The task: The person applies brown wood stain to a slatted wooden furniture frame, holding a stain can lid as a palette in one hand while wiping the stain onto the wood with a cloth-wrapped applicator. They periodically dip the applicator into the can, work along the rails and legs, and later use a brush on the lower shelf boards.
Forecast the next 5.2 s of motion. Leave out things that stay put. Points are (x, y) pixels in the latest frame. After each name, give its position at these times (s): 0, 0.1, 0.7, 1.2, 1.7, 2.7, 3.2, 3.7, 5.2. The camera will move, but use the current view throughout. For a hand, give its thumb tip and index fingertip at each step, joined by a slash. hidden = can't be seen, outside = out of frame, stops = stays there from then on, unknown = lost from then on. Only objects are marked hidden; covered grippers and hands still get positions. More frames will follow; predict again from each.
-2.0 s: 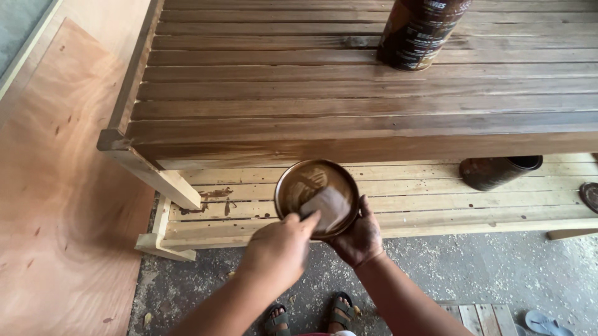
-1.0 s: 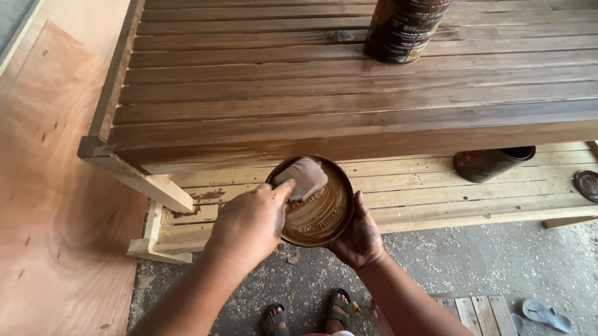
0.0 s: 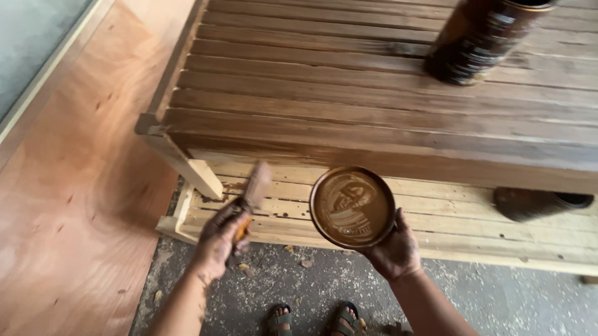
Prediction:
round stain-coated can lid: (352, 208) (355, 206) (385, 208) (372, 203) (380, 204) (380, 206) (387, 207) (393, 214) (372, 213)
cloth-wrapped brush with orange handle: (247, 203) (222, 194) (320, 186) (236, 173) (240, 172) (198, 179) (312, 184) (226, 182) (278, 182)
left hand: (241, 216)/(251, 204) (218, 203)/(226, 195) (325, 184)/(323, 177) (239, 178)/(243, 170) (239, 166)/(243, 162) (206, 178)/(213, 174) (315, 181)/(322, 180) (236, 175)/(241, 170) (280, 183)/(282, 176)
right hand: (400, 210)/(371, 197) (401, 210)/(373, 196) (431, 211)/(403, 199) (414, 204)/(386, 190) (423, 204)/(394, 190) (424, 210)/(397, 196) (431, 213)/(403, 198) (437, 222)/(411, 205) (416, 218)/(389, 204)

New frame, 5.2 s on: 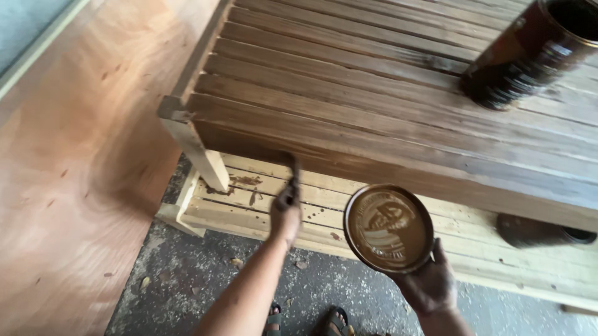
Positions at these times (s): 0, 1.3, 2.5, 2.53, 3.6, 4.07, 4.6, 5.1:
round stain-coated can lid: (389, 229) (419, 254) (394, 215) (393, 215) (370, 225) (394, 252) (377, 238) (416, 257)
cloth-wrapped brush with orange handle: (293, 184) (355, 194) (356, 212) (352, 212) (212, 163) (339, 174) (184, 147) (328, 170)
left hand: (297, 186)/(297, 178) (356, 206)/(359, 196) (316, 200)/(345, 204) (316, 202)/(342, 207) (202, 182)/(211, 162) (328, 184)/(334, 168) (180, 161)/(180, 147) (323, 178)/(326, 162)
right hand: (436, 241)/(407, 222) (470, 275)/(439, 249) (447, 235)/(412, 208) (446, 235)/(411, 208) (419, 242)/(391, 219) (443, 276)/(417, 247) (427, 259)/(399, 236) (468, 287)/(443, 259)

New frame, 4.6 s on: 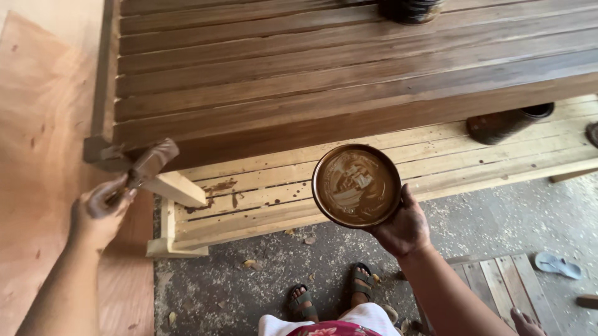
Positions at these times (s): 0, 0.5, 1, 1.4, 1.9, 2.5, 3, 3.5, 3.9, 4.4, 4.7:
round stain-coated can lid: (356, 186) (397, 188) (414, 181) (356, 178) (338, 163) (404, 168) (411, 168) (409, 167) (435, 173) (427, 172) (398, 169)
cloth-wrapped brush with orange handle: (136, 177) (286, 142) (342, 129) (157, 177) (152, 188) (321, 154) (268, 156) (199, 176) (352, 153) (298, 159) (170, 203)
left hand: (137, 193)/(131, 178) (284, 151)/(281, 135) (330, 145)/(335, 129) (160, 190)/(157, 181) (159, 194)/(159, 188) (321, 168)/(316, 158) (266, 169)/(264, 157) (204, 174)/(204, 168) (356, 161)/(351, 150) (297, 166)/(298, 161) (180, 196)/(179, 187)
right hand: (406, 186)/(375, 175) (451, 195)/(421, 179) (465, 180)/(430, 167) (404, 173)/(373, 164) (386, 161)/(353, 149) (453, 168)/(421, 155) (462, 169)/(429, 158) (458, 166)/(426, 155) (489, 175)/(453, 161) (481, 176)/(445, 164) (449, 169)/(415, 159)

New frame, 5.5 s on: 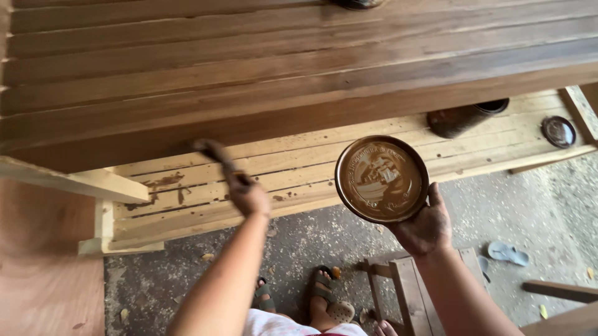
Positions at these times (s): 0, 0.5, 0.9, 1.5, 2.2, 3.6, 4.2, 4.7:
round stain-coated can lid: (382, 179) (393, 179) (365, 174) (363, 180) (398, 183) (297, 172) (318, 144) (395, 98)
cloth-wrapped brush with orange handle: (229, 168) (319, 142) (178, 180) (114, 189) (330, 136) (229, 194) (243, 139) (357, 64)
left hand: (239, 169)/(219, 158) (313, 158)/(312, 147) (183, 185)/(180, 174) (117, 184)/(117, 172) (325, 153)/(325, 142) (207, 227)/(214, 187) (209, 158)/(227, 123) (326, 59)/(336, 54)
right hand: (432, 186)/(401, 169) (446, 187)/(413, 170) (415, 177)/(382, 163) (413, 182)/(382, 169) (452, 192)/(421, 174) (349, 172)/(315, 161) (371, 154)/(335, 135) (449, 104)/(410, 86)

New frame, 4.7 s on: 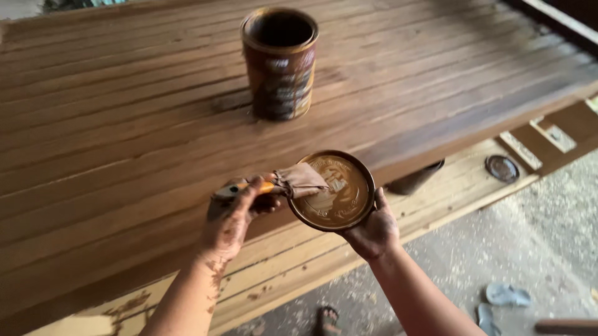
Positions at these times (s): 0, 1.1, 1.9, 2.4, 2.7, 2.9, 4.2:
round stain-coated can lid: (332, 190) (330, 140) (323, 121) (315, 122) (318, 134) (320, 137) (336, 132)
cloth-wrapped brush with orange handle: (278, 185) (286, 54) (248, 44) (271, 95) (282, 129) (285, 132) (329, 121)
left hand: (248, 189)/(260, 178) (290, 69)/(290, 65) (216, 37)/(224, 40) (239, 88)/(246, 93) (265, 127)/(261, 125) (270, 129)/(268, 128) (326, 133)/(328, 128)
right hand: (379, 189)/(343, 178) (373, 136)/(343, 132) (368, 118)/(336, 111) (361, 119)/(327, 114) (365, 131)/(329, 126) (364, 131)/(330, 126) (379, 131)/(345, 123)

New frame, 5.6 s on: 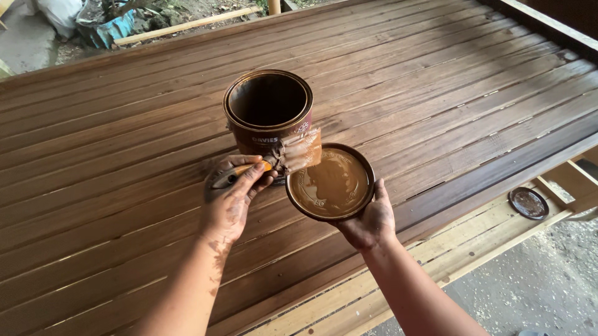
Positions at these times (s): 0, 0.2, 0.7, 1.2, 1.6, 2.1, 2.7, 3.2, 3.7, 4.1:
round stain-coated can lid: (330, 182) (331, 183) (358, 213) (363, 222) (356, 204) (341, 184) (338, 187) (329, 183) (312, 187) (267, 231)
cloth-wrapped brush with orange handle: (275, 161) (270, 157) (303, 192) (299, 204) (291, 178) (241, 97) (265, 119) (239, 97) (221, 123) (214, 244)
left hand: (256, 168)/(255, 161) (247, 166)/(249, 159) (275, 194)/(281, 188) (272, 206)/(277, 204) (259, 181)/(270, 177) (224, 82)/(228, 88) (286, 111)/(278, 105) (213, 83)/(220, 86) (182, 125)/(196, 130) (181, 249)/(190, 247)
right hand: (378, 179)/(340, 169) (380, 179)/(343, 168) (415, 210)/(371, 199) (418, 219)/(378, 209) (411, 203)/(374, 190) (396, 179)/(353, 170) (395, 183)/(353, 176) (382, 177)/(342, 168) (364, 178)/(324, 173) (310, 207)/(273, 213)

